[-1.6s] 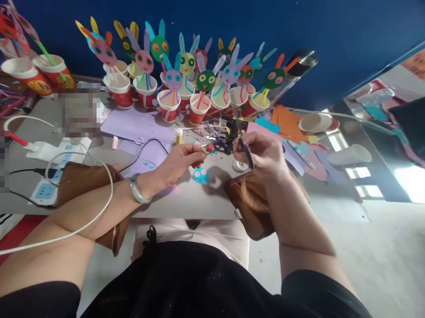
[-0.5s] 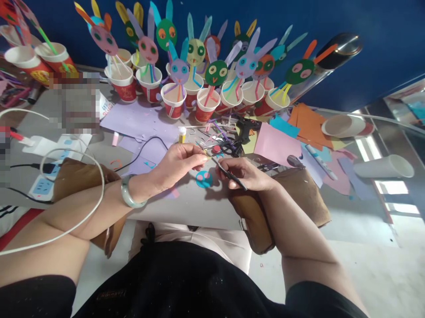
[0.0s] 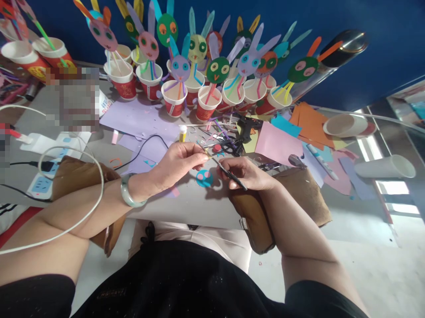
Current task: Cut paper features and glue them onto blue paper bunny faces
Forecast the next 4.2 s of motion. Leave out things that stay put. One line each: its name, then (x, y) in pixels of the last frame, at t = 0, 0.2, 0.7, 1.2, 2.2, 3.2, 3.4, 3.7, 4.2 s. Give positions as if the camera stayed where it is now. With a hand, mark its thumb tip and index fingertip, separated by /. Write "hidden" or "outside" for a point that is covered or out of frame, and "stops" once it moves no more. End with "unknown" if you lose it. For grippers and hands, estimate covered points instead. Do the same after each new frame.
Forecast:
black-handled scissors: (224, 170) (224, 170) (223, 170) (223, 170) (222, 170) (225, 158) (220, 159) stops
small yellow paper piece: (209, 155) (209, 156) (208, 155) (208, 155) (208, 156) (211, 164) stops
left hand: (209, 156)/(204, 162) (209, 157)/(204, 162) (208, 156)/(202, 162) (208, 156)/(201, 162) (208, 156)/(203, 162) (213, 163)/(207, 168) (214, 166)/(210, 170) (213, 167)/(210, 171) (215, 170)/(210, 166)
right hand: (228, 188)/(232, 179) (227, 188)/(232, 179) (228, 189)/(232, 180) (227, 188)/(232, 180) (226, 188)/(232, 180) (218, 172)/(223, 169) (213, 172)/(221, 171) stops

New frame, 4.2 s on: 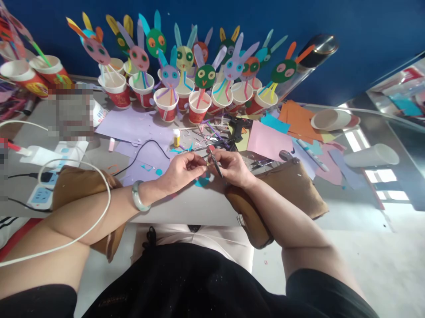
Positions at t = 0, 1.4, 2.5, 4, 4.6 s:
black-handled scissors: (214, 159) (220, 147) (216, 148) (219, 149) (216, 154)
left hand: (209, 169)/(205, 166) (196, 170)/(194, 173) (200, 166)/(198, 169) (210, 160)/(205, 162) (213, 163)/(206, 165)
right hand: (206, 169)/(215, 169) (209, 155)/(224, 159) (209, 156)/(222, 160) (211, 159)/(216, 162) (210, 166)/(215, 166)

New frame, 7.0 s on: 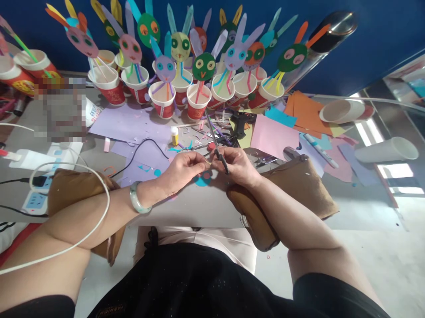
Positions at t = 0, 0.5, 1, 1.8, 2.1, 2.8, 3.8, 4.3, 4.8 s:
black-handled scissors: (218, 152) (219, 152) (222, 150) (218, 155) (218, 156) (215, 157) (226, 163) (225, 169) (224, 170)
small yellow paper piece: (210, 163) (199, 147) (204, 158) (209, 166) (210, 168) (208, 168) (199, 151) (200, 153) (200, 157)
left hand: (212, 164)/(206, 167) (201, 147)/(195, 151) (205, 158)/(200, 162) (208, 166)/(206, 170) (211, 170)/(208, 171) (210, 169)/(206, 172) (200, 153)/(197, 155) (199, 154)/(196, 157) (200, 157)/(195, 160)
right hand: (211, 165)/(218, 165) (214, 167)/(218, 168) (213, 168)/(221, 167) (210, 169)/(217, 168) (210, 171)/(217, 169) (209, 174)/(216, 172) (221, 179)/(235, 169) (226, 187)/(234, 177) (226, 187)/(236, 176)

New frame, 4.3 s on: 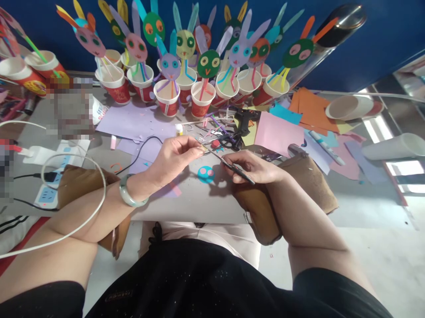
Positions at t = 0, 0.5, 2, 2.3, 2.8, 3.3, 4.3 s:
black-handled scissors: (230, 165) (229, 166) (228, 167) (229, 167) (228, 167) (226, 166) (221, 163)
right hand: (232, 182)/(238, 173) (232, 182)/(241, 173) (229, 182)/(240, 173) (231, 181)/(240, 174) (229, 181)/(239, 173) (226, 179)/(234, 175) (223, 179)/(230, 176)

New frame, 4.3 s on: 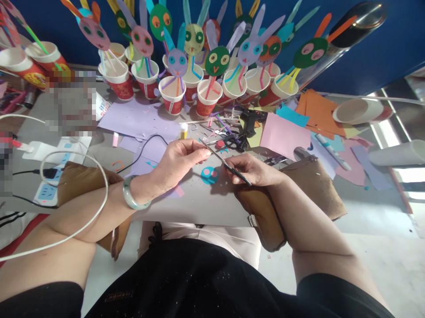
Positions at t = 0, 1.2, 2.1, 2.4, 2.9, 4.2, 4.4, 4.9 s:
black-handled scissors: (227, 165) (228, 150) (229, 153) (227, 155) (232, 151) (229, 152) stops
small yellow paper piece: (211, 153) (212, 160) (216, 162) stops
left hand: (212, 151)/(206, 157) (219, 156)/(212, 160) (221, 163)/(215, 165) (223, 165)/(216, 164) (220, 160)/(214, 163) (217, 161)/(216, 163) (223, 165)/(218, 166) (223, 162)/(217, 164)
right hand: (229, 182)/(235, 178) (219, 163)/(226, 162) (221, 162)/(227, 163) (219, 166)/(226, 165) (222, 159)/(229, 161) (221, 162)/(227, 163) stops

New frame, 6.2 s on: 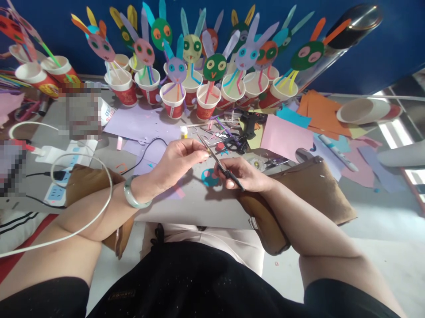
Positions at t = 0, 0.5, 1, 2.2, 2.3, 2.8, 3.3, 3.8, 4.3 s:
black-handled scissors: (222, 168) (222, 168) (222, 168) (224, 169) (224, 168) (222, 168) (220, 166) (223, 162) (229, 152)
small yellow paper piece: (209, 154) (208, 153) (208, 154) (208, 154) (208, 154) (208, 153) (207, 152) (208, 151) (216, 163)
left hand: (209, 153)/(205, 156) (208, 153)/(205, 156) (209, 153)/(205, 156) (208, 153)/(204, 156) (208, 153)/(204, 157) (208, 151)/(204, 156) (209, 151)/(204, 154) (209, 151)/(205, 154) (220, 161)/(213, 165)
right hand: (225, 187)/(227, 180) (225, 188)/(227, 179) (226, 188)/(228, 179) (225, 187)/(233, 177) (224, 187)/(232, 177) (224, 187)/(230, 178) (223, 186)/(229, 177) (226, 178)/(226, 176) (218, 170)/(221, 164)

